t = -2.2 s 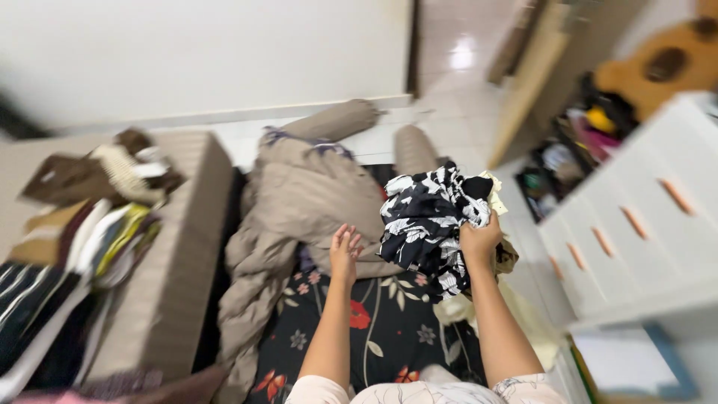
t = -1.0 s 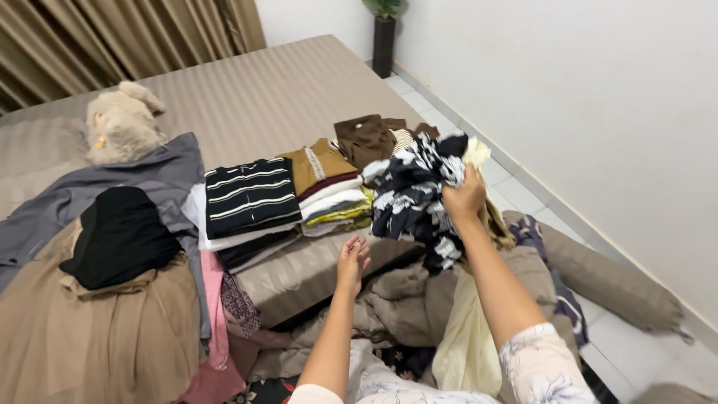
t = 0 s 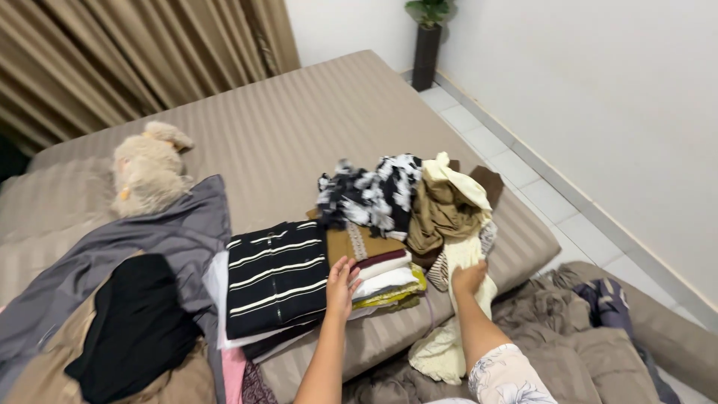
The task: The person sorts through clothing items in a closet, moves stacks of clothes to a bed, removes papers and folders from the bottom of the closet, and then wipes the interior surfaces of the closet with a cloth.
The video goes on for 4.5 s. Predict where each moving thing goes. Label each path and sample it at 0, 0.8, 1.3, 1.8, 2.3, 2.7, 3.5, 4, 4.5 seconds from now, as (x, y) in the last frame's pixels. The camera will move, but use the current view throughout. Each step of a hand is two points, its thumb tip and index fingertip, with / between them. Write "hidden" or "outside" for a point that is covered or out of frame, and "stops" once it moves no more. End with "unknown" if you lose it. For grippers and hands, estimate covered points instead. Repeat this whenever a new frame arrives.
black-and-white patterned clothes bundle: (370, 196) (345, 183) (345, 183) (345, 183) (345, 183) hidden hidden hidden hidden
cream knit garment: (462, 275) (459, 298) (416, 227) (405, 222) (405, 222) hidden hidden hidden hidden
left hand: (346, 268)/(347, 260) (424, 301)/(420, 287) (392, 215)/(382, 202) (401, 247)/(387, 236) (540, 338)/(539, 319) outside unknown
right hand: (457, 260)/(487, 254) (484, 254)/(474, 252) (442, 234)/(450, 221) (455, 268)/(469, 257) outside outside unknown

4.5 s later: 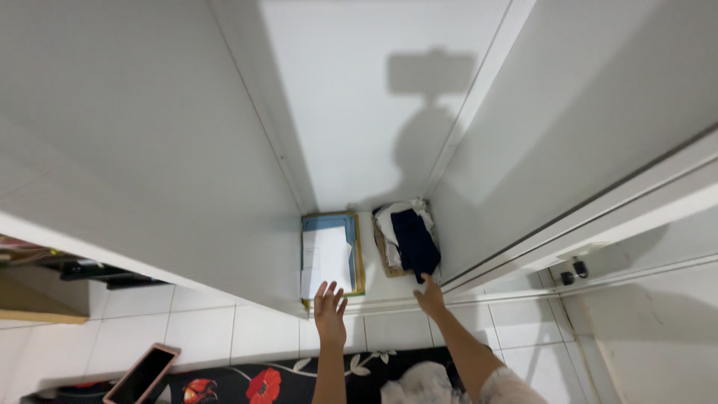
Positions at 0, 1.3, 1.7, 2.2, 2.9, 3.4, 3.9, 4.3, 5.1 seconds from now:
left hand: (330, 292)/(327, 281) (347, 265)/(346, 260) (348, 265)/(348, 260) (351, 263)/(351, 259) (355, 262)/(355, 259) (356, 262)/(356, 258) (352, 263)/(351, 259) stops
right hand: (410, 290)/(420, 268) (415, 237)/(417, 228) (392, 251)/(397, 234) (401, 245)/(404, 230) (404, 245)/(402, 233) (389, 262)/(393, 247) (402, 252)/(401, 235) (402, 251)/(396, 231) (400, 240)/(406, 231)

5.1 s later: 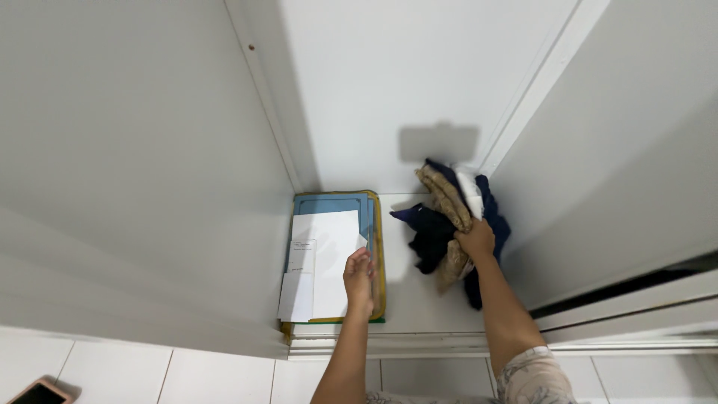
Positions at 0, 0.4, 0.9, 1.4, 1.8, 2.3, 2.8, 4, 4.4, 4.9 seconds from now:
navy, gold and white clothes bundle: (451, 230) (431, 247) (365, 260) outside hidden hidden hidden hidden hidden hidden
left hand: (366, 256)/(367, 251) (344, 276)/(347, 269) (197, 286)/(213, 267) unknown
right hand: (456, 233)/(467, 221) (452, 237)/(457, 230) (400, 253)/(408, 241) outside unknown

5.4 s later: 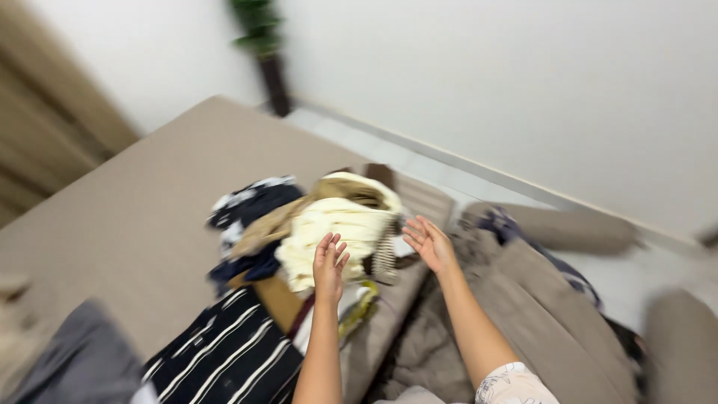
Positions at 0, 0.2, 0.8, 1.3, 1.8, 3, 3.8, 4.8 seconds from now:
left hand: (332, 246)/(331, 235) (412, 259)/(412, 248) outside outside outside outside outside outside
right hand: (427, 223)/(418, 218) (531, 269)/(520, 260) outside unknown

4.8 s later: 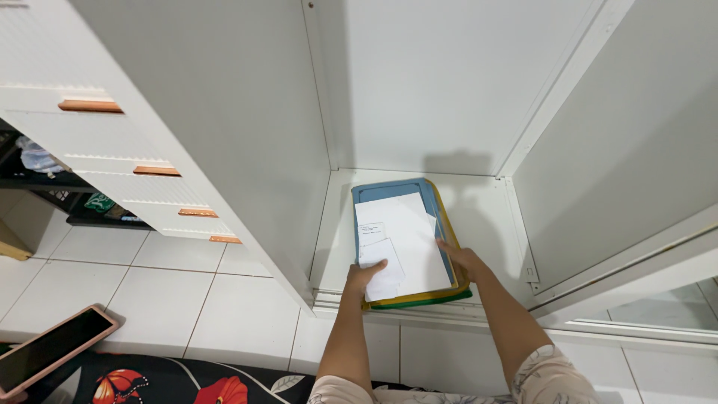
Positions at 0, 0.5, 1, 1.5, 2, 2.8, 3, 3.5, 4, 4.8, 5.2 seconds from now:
stack of folders and papers: (406, 242) (400, 246) (423, 264) (452, 321) outside outside outside outside outside (31, 281) (35, 282)
left hand: (386, 261)/(368, 267) (387, 267)/(351, 271) (396, 279)/(355, 290) (403, 367)/(299, 345) unknown
right hand: (436, 243)/(449, 257) (429, 259)/(449, 275) (464, 273)/(499, 309) (553, 384)/outside outside outside outside outside outside/(40, 241) (48, 253)/(90, 231) (59, 247)/(93, 214)

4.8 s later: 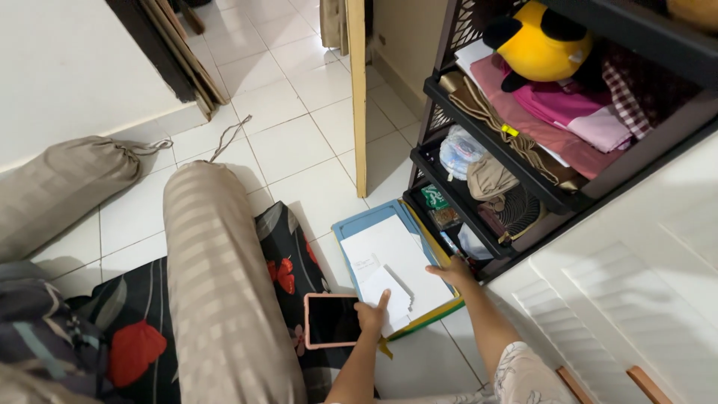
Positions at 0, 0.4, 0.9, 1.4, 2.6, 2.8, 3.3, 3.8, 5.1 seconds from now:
stack of folders and papers: (393, 269) (392, 270) (412, 264) (412, 264) (412, 264) (412, 264) (412, 264) (412, 264) hidden
beige wiping cloth: (490, 178) (490, 178) (490, 178) (498, 184) hidden hidden hidden hidden outside
left hand: (391, 290)/(364, 303) (388, 291)/(359, 291) (386, 262)/(360, 259) (397, 247)/(381, 245) unknown
right hand: (423, 269)/(448, 265) (427, 263)/(462, 252) (457, 190)/(459, 186) (484, 185)/(493, 178) outside unknown

